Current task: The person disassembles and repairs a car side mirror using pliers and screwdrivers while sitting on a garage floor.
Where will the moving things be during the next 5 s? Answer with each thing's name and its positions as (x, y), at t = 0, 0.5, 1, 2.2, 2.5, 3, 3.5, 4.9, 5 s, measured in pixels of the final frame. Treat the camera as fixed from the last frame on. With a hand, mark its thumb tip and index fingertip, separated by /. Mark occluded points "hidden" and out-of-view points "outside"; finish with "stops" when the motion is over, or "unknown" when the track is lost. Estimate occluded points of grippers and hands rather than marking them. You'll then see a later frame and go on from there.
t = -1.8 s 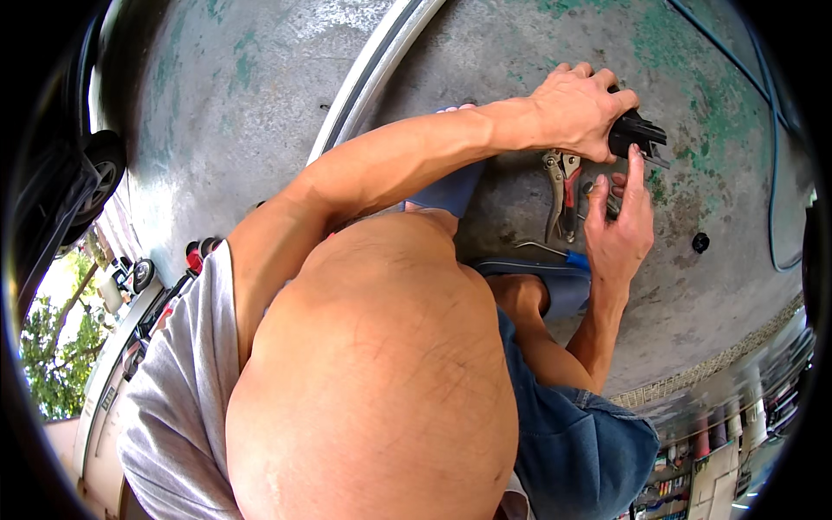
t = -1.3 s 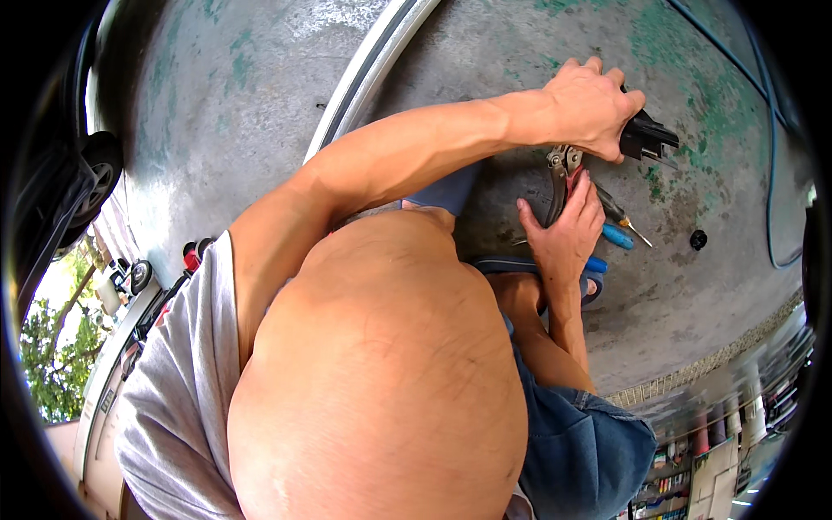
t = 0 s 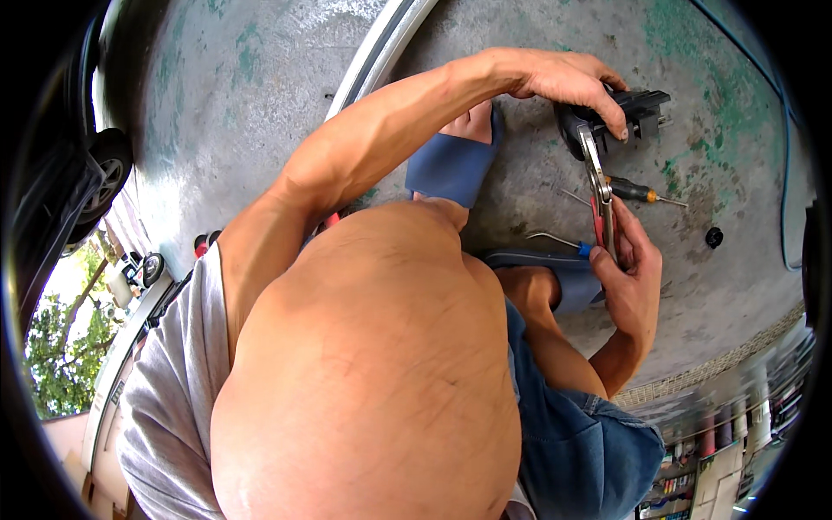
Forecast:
black side mirror base assembly: (606, 117) (609, 116) (618, 116) (614, 110) (616, 112) (620, 116) (622, 118) (634, 137) (634, 137)
locking pliers with red and black grip: (601, 198) (614, 204) (613, 205) (626, 208) (631, 206) (627, 202) (621, 204) (632, 220) (631, 219)
left hand: (625, 143)/(615, 97) (631, 130)/(621, 100) (639, 95)/(636, 105) (651, 83)/(648, 107) (660, 85)/(652, 107) (666, 90)/(656, 113) (666, 95)/(658, 120) (694, 120)/(680, 138) (686, 123)/(675, 141)
right hand: (598, 254)/(608, 197) (601, 259)/(611, 203) (597, 263)/(610, 204) (616, 248)/(605, 217) (636, 246)/(600, 214) (610, 224)/(592, 181) (562, 221)/(576, 191) (571, 230)/(580, 209) (568, 230)/(580, 209)

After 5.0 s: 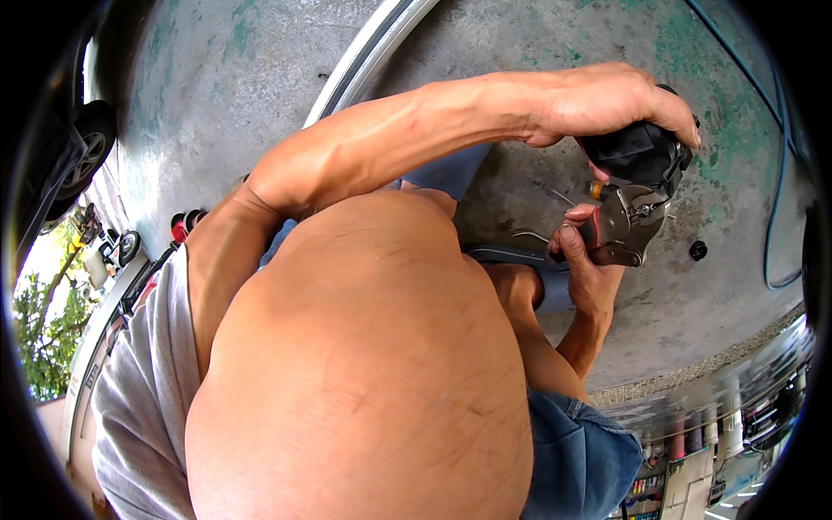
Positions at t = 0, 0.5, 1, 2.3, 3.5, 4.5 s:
black side mirror base assembly: (637, 146) (630, 142) (636, 142) (635, 138) (603, 127) (564, 52)
locking pliers with red and black grip: (624, 226) (615, 221) (615, 226) (589, 228) (593, 220) (643, 110)
left hand: (692, 139)/(676, 155) (676, 121)/(669, 144) (663, 116)/(664, 138) (624, 156)/(650, 134) (631, 172)/(624, 120) (592, 8)/(595, 30)
right hand: (558, 231)/(571, 211) (558, 223)/(571, 209) (566, 219)/(578, 207) (557, 242)/(573, 233) (597, 233)/(603, 211) (695, 126)/(683, 112)

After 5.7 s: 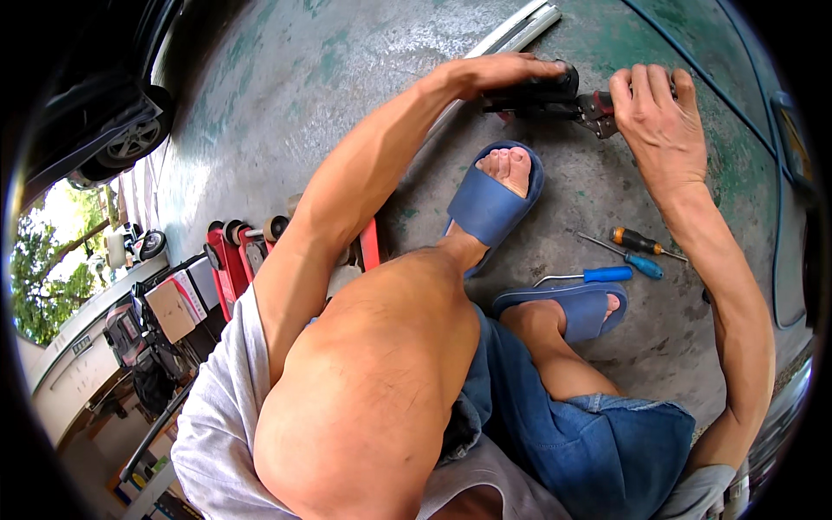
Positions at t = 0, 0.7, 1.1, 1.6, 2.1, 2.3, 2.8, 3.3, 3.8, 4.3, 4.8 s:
black side mirror base assembly: (536, 95) (538, 120) (541, 127) (543, 120) (533, 120) (524, 117) (525, 123) (521, 137) (524, 131) stops
locking pliers with red and black grip: (607, 110) (598, 168) (585, 185) (581, 172) (585, 172) (570, 168) (556, 185) (551, 198) (557, 190) (565, 186) (564, 186)
left hand: (570, 75)/(554, 88) (559, 107)/(548, 90) (556, 130)/(559, 99) (578, 101)/(556, 88) (555, 97)/(563, 96) (547, 96)/(555, 96) (543, 107)/(549, 108) (543, 121)/(541, 123) (538, 108)/(543, 115) (546, 102)/(546, 105) (541, 103)/(545, 109)
right hand: (640, 99)/(635, 84) (615, 206)/(613, 174) (601, 234)/(604, 200) (591, 227)/(600, 193) (583, 218)/(590, 179) (567, 222)/(578, 178) (553, 236)/(574, 192) (542, 246)/(552, 201) (549, 230)/(548, 202) (556, 218)/(555, 199) (553, 221)/(560, 193)

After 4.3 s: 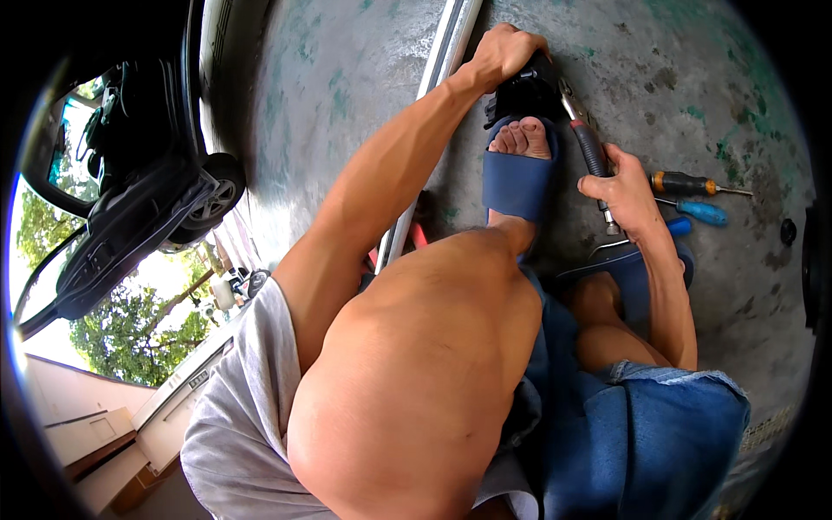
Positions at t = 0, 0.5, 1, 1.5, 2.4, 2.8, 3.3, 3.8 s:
black side mirror base assembly: (529, 91) (536, 93) (535, 99) (536, 105) stops
locking pliers with red and black grip: (586, 143) (588, 143) (584, 162) (584, 168) (579, 167) (576, 164) (577, 165) (578, 158)
left hand: (542, 58)/(548, 61) (540, 62)/(549, 65) (549, 78)/(553, 89) (543, 80)/(551, 86) (552, 83)/(560, 92) (551, 82)/(555, 89) (545, 84)/(560, 90) (545, 80)/(548, 91)
right hand: (584, 182)/(585, 160) (586, 186)/(590, 151) (581, 210)/(589, 193) (599, 195)/(569, 174) (583, 184)/(569, 182) (576, 177)/(567, 180) (571, 177)/(567, 178) (571, 205)/(588, 187)

